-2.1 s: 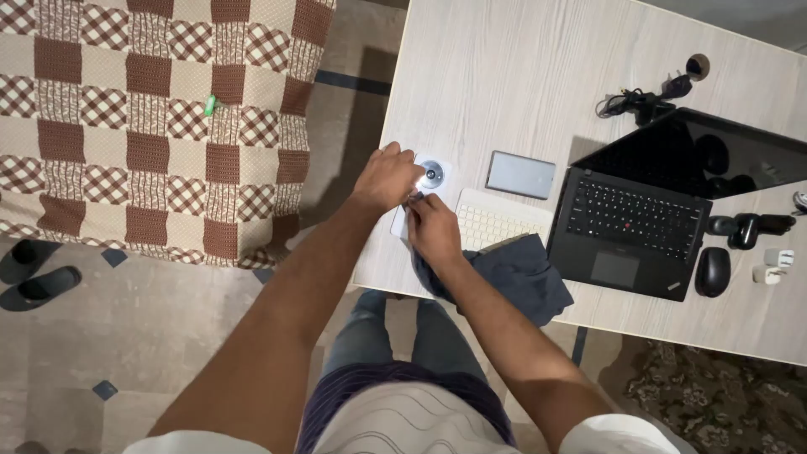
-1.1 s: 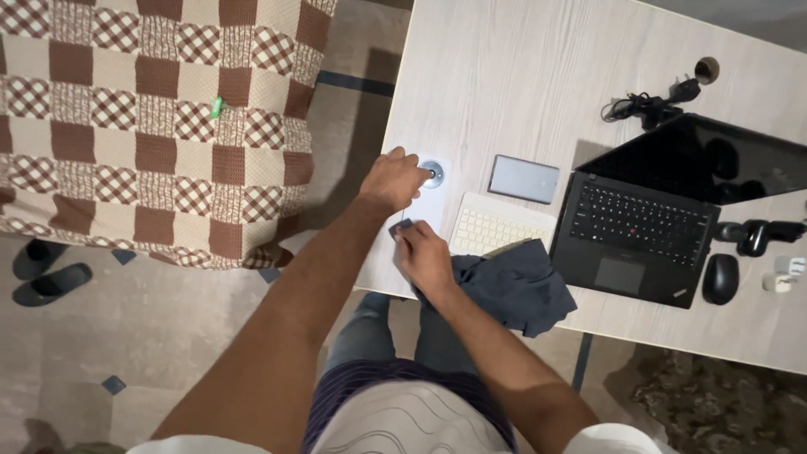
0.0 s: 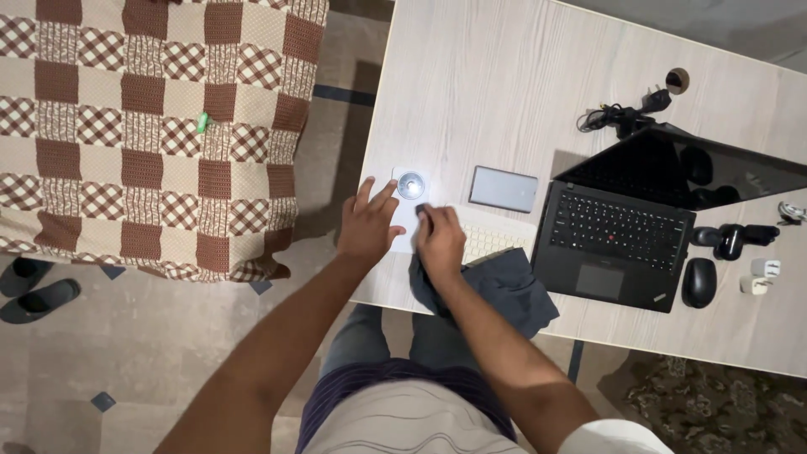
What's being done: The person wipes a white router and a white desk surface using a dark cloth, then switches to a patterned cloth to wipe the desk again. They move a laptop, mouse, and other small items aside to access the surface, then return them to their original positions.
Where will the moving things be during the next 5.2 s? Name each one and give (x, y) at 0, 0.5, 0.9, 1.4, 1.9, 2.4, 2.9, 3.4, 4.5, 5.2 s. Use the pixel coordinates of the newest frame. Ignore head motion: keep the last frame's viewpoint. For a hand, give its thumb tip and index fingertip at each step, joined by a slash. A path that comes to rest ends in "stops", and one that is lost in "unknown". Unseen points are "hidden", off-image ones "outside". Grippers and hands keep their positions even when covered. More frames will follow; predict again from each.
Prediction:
dark blue-grey cloth: (498, 290) (482, 286) (461, 276) (460, 272) (458, 273) (459, 282) (493, 285) (498, 296) (493, 306) (412, 290)
left hand: (401, 233)/(395, 205) (399, 227)/(396, 205) (400, 226)/(397, 204) (401, 228)/(396, 201) (401, 227)/(396, 200) (400, 226)/(396, 205) (403, 230)/(398, 203) (385, 217)/(396, 205) (376, 226)/(395, 213) (370, 277)/(361, 258)
right hand: (424, 215)/(425, 206) (429, 189)/(426, 181) (430, 173)/(426, 170) (427, 170)/(418, 169) (427, 170)/(420, 169) (434, 180)/(434, 180) (433, 197)/(433, 200) (404, 252)/(400, 234) (403, 277)/(400, 271) (402, 247)/(401, 232)

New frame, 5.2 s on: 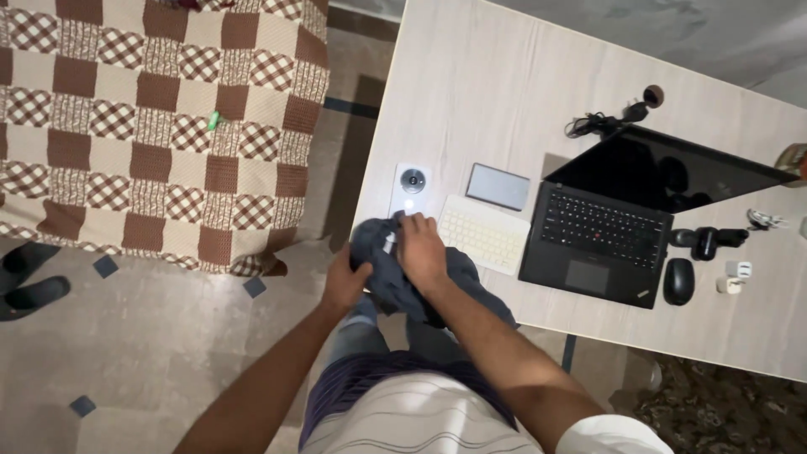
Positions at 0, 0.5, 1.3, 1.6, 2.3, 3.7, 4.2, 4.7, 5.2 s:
white smartphone with round camera: (409, 203) (409, 203) (414, 215) (402, 206) (367, 221) (377, 243) (371, 244) (390, 258) (396, 258)
dark blue-grey cloth: (410, 277) (403, 276) (431, 284) (432, 284) (422, 282) (446, 306) (458, 316) stops
left hand: (369, 266)/(361, 248) (362, 253)/(358, 232) (399, 197)/(425, 196) (376, 221)/(400, 187) (369, 250)/(351, 195) (377, 230)/(356, 203) (381, 249)/(342, 202) (386, 262)/(358, 219) (395, 251)/(375, 206)
right hand: (401, 234)/(401, 220) (398, 246)/(400, 237) (462, 282)/(469, 276) (469, 279)/(475, 275) (458, 263)/(463, 255) (408, 186)/(412, 172) (434, 222)/(433, 206) (420, 222)/(418, 208) (425, 208)/(423, 193)

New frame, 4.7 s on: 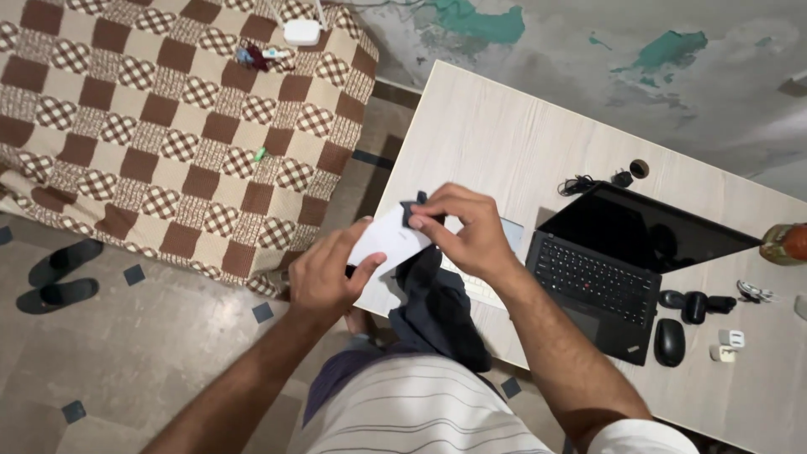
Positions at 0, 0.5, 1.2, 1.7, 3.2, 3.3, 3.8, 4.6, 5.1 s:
white smartphone with round camera: (385, 243) (390, 243) (396, 225) (395, 224) (413, 206) (410, 203) (402, 201) (394, 203) (374, 192)
left hand: (384, 257)/(365, 219) (392, 249)/(380, 210) (402, 241)/(396, 188) (405, 238)/(400, 179) (394, 193)/(386, 182) (390, 190)/(382, 179) (375, 182)/(379, 177) (379, 202)/(378, 197) (368, 196)/(367, 189)
right hand: (412, 222)/(411, 211) (416, 210)/(416, 198) (420, 227)/(410, 216) (411, 225)/(410, 213) (448, 197)/(453, 193) (432, 218)/(428, 211) (432, 194)/(443, 183) (423, 208)/(428, 198) (444, 193)/(448, 186)

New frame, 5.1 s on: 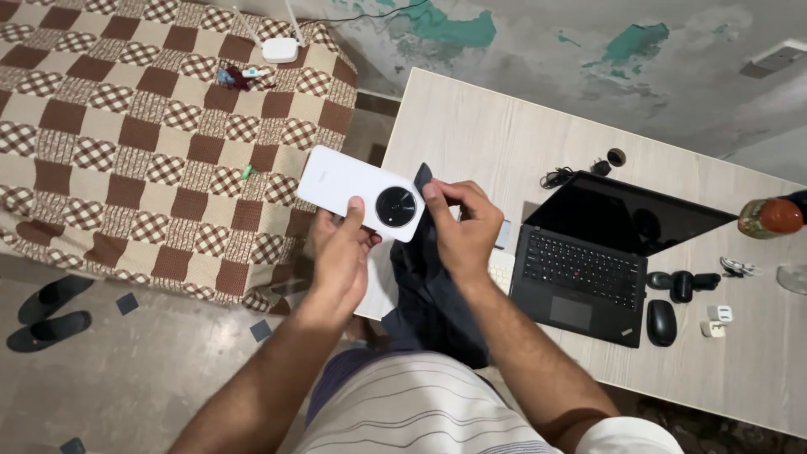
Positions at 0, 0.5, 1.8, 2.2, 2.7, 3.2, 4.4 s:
white smartphone with round camera: (361, 194) (359, 189) (360, 202) (365, 204) (377, 199) (393, 200) (332, 240)
left hand: (355, 199)/(354, 192) (354, 195)/(345, 186) (365, 211)/(358, 204) (370, 214)/(362, 205) (383, 207)/(378, 194) (391, 203)/(390, 192) (328, 238)/(325, 232)
right hand: (428, 190)/(432, 183) (428, 183)/(432, 184) (404, 218)/(405, 207) (410, 204)/(410, 197) (414, 200)/(413, 192) (419, 191)/(421, 188) (421, 293)/(418, 268)

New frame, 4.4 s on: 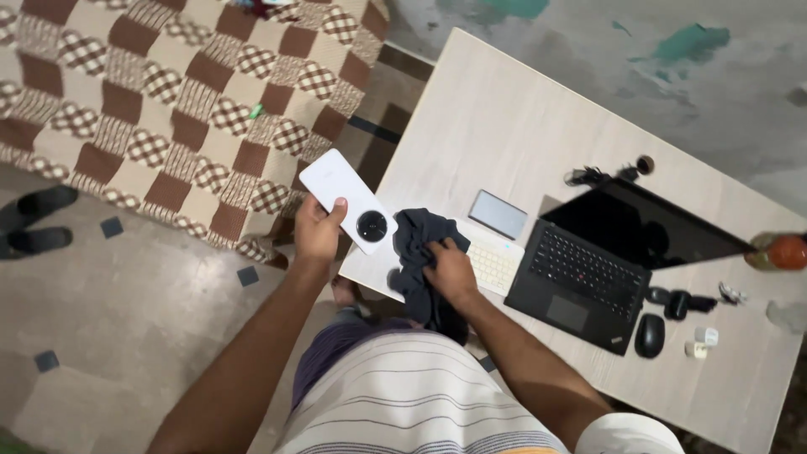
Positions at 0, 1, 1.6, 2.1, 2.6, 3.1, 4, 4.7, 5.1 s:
white smartphone with round camera: (348, 202) (238, 214) (332, 230) (385, 242) (415, 229) (415, 237) (411, 228) stops
dark blue-grey cloth: (426, 262) (207, 146) stops
left hand: (345, 199)/(342, 192) (222, 212)/(219, 194) (341, 221)/(343, 201) (393, 197)/(389, 196) (388, 207)/(392, 190) (411, 200)/(409, 201) (404, 188)/(411, 190) stops
right hand: (426, 269)/(428, 243) (237, 156)/(213, 133) (365, 239)/(330, 194) (404, 270)/(410, 219) (395, 256)/(431, 248) (389, 251)/(432, 252) (386, 238)/(425, 242) stops

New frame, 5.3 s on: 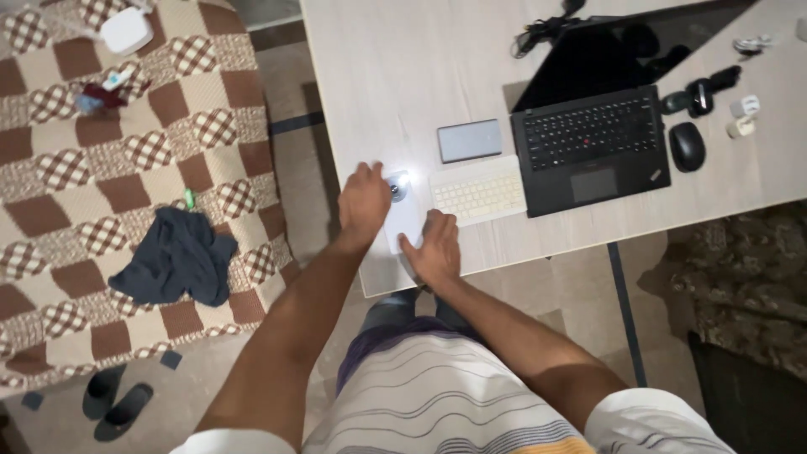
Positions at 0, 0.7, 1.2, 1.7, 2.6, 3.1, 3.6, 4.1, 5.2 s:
left hand: (385, 183)/(379, 168) (452, 232)/(457, 172) (452, 235)/(459, 174) (457, 166)/(457, 121) (454, 168)/(453, 117) (412, 201)/(397, 167) (286, 271)/(263, 252) (159, 337)/(133, 317) (80, 137)/(68, 120)
right hand: (402, 239)/(434, 213) (502, 235)/(519, 220) (509, 231)/(527, 213) (506, 164)/(510, 155) (502, 158)/(508, 148) (466, 185)/(465, 168) (324, 248)/(316, 236) (212, 304)/(204, 296) (163, 109)/(165, 100)

